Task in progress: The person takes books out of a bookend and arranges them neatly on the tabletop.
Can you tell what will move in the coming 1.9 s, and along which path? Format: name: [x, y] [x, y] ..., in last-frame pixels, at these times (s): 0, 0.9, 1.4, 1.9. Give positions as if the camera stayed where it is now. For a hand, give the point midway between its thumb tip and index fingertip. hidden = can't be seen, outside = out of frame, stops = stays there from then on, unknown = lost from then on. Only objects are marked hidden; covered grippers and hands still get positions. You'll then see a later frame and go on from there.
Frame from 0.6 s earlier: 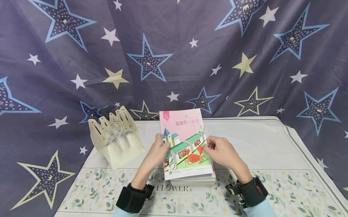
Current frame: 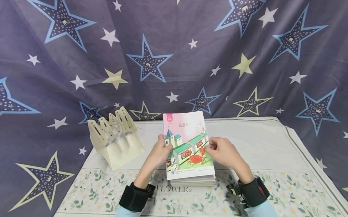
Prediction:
pink picture book with crab cover: [187, 145] [190, 146] [192, 147] [192, 149]

